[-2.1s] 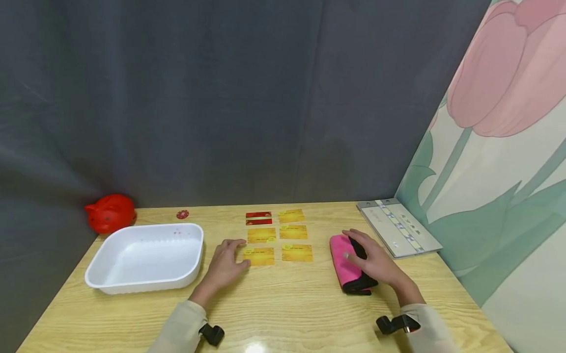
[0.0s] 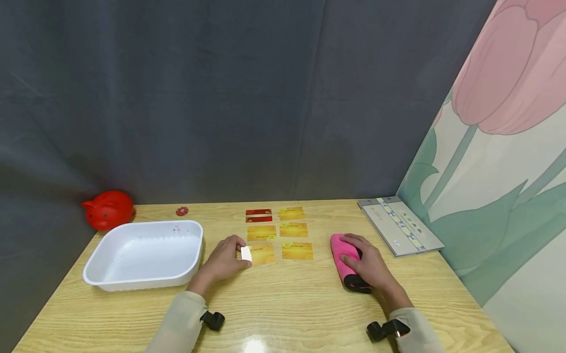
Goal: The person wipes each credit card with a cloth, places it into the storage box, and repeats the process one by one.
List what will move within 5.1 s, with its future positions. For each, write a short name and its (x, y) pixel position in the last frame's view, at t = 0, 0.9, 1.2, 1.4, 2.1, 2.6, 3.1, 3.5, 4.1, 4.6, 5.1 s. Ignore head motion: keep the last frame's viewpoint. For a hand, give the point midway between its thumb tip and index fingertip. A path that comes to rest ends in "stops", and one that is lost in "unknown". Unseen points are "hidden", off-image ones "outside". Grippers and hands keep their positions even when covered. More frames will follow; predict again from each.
pink cloth with black trim: (348, 262) (345, 255) (337, 244) (324, 239) (287, 245) (294, 241) (307, 232) stops
yellow credit card: (259, 254) (262, 241) (262, 231) (265, 225) (265, 228) (270, 226) stops
left hand: (255, 256) (257, 238) (259, 230) (261, 225) (274, 227) (271, 225) (264, 225) (262, 225) (261, 224) (259, 220) (265, 224)
right hand: (347, 247) (345, 238) (337, 229) (325, 223) (286, 232) (293, 227) (308, 219) stops

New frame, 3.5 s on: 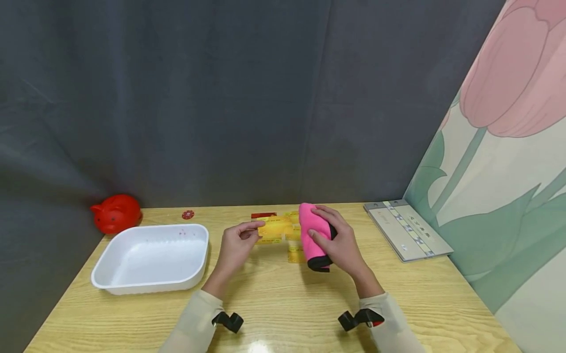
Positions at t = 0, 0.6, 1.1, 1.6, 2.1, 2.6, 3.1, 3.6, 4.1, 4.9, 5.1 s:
pink cloth with black trim: (315, 236) (315, 236) (319, 234) (316, 236) (306, 242) (293, 253) (299, 248) (317, 237) (332, 231) stops
yellow credit card: (275, 227) (274, 231) (271, 230) (275, 228) (279, 231) (270, 231) (276, 233) (282, 227) (252, 213) (179, 233) (179, 239)
left hand: (268, 229) (267, 228) (264, 224) (271, 228) (277, 230) (280, 229) (282, 230) (277, 227) (243, 214) (168, 224) (168, 231)
right hand: (316, 222) (316, 222) (320, 220) (318, 222) (306, 228) (290, 240) (298, 235) (318, 223) (333, 216) stops

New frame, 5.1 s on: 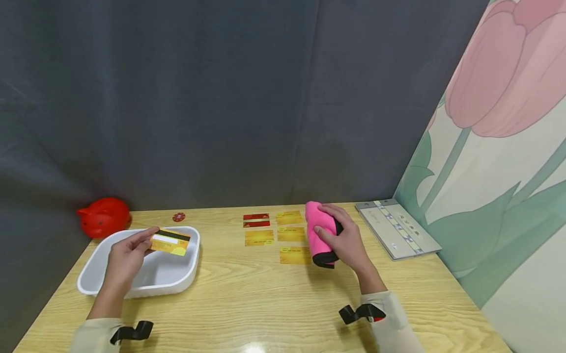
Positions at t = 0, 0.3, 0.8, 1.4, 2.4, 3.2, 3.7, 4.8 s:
yellow credit card: (171, 242) (174, 244) (174, 251) (172, 249) (175, 258) stops
left hand: (159, 234) (165, 237) (166, 244) (163, 242) (178, 237) (244, 223) (262, 228) (260, 237)

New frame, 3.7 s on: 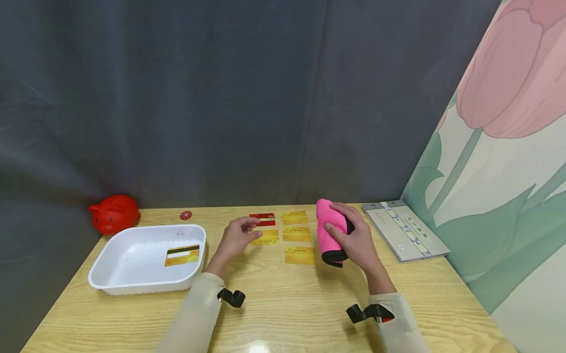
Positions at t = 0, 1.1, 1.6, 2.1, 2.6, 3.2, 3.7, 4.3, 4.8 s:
pink cloth with black trim: (332, 231) (330, 233) (330, 232) (329, 232) (329, 233) (326, 233) (315, 239) (301, 248) (291, 255)
yellow credit card: (264, 236) (264, 236) (264, 236) (262, 233) (262, 216) (265, 222) (272, 227) (274, 230) (269, 233)
left hand: (267, 227) (265, 236) (265, 239) (260, 234) (261, 217) (261, 219) (268, 225) (275, 229) (278, 229)
right hand: (334, 215) (333, 217) (332, 216) (332, 217) (331, 216) (328, 217) (315, 225) (299, 233) (288, 241)

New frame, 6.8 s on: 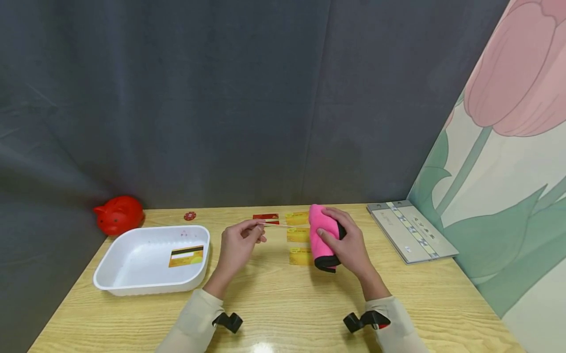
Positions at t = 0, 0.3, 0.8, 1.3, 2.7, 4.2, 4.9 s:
pink cloth with black trim: (325, 237) (323, 238) (323, 238) (324, 237) (293, 248) (319, 231) (324, 229)
yellow credit card: (279, 226) (272, 222) (269, 219) (271, 218) (271, 226) (272, 220) (232, 216)
left hand: (270, 225) (265, 222) (262, 217) (266, 220) (276, 226) (266, 218) (225, 217)
right hand: (326, 222) (325, 223) (324, 223) (326, 222) (292, 234) (321, 216) (326, 214)

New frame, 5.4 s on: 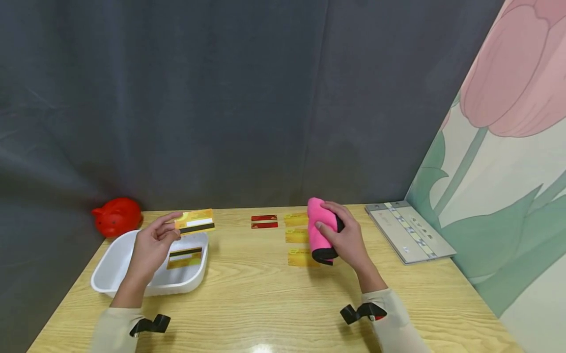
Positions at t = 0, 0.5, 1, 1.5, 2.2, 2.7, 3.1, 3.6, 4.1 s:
pink cloth with black trim: (323, 230) (322, 232) (322, 231) (321, 232) (321, 232) (322, 232) (323, 231) (329, 229) (334, 227)
yellow credit card: (195, 222) (179, 236) (186, 245) (187, 247) (186, 246) (181, 259) stops
left hand: (186, 221) (171, 233) (179, 239) (183, 240) (179, 241) (178, 243) (191, 233) (245, 219) (269, 213)
right hand: (324, 215) (324, 216) (323, 216) (323, 215) (323, 216) (323, 216) (325, 215) (332, 212) (338, 210)

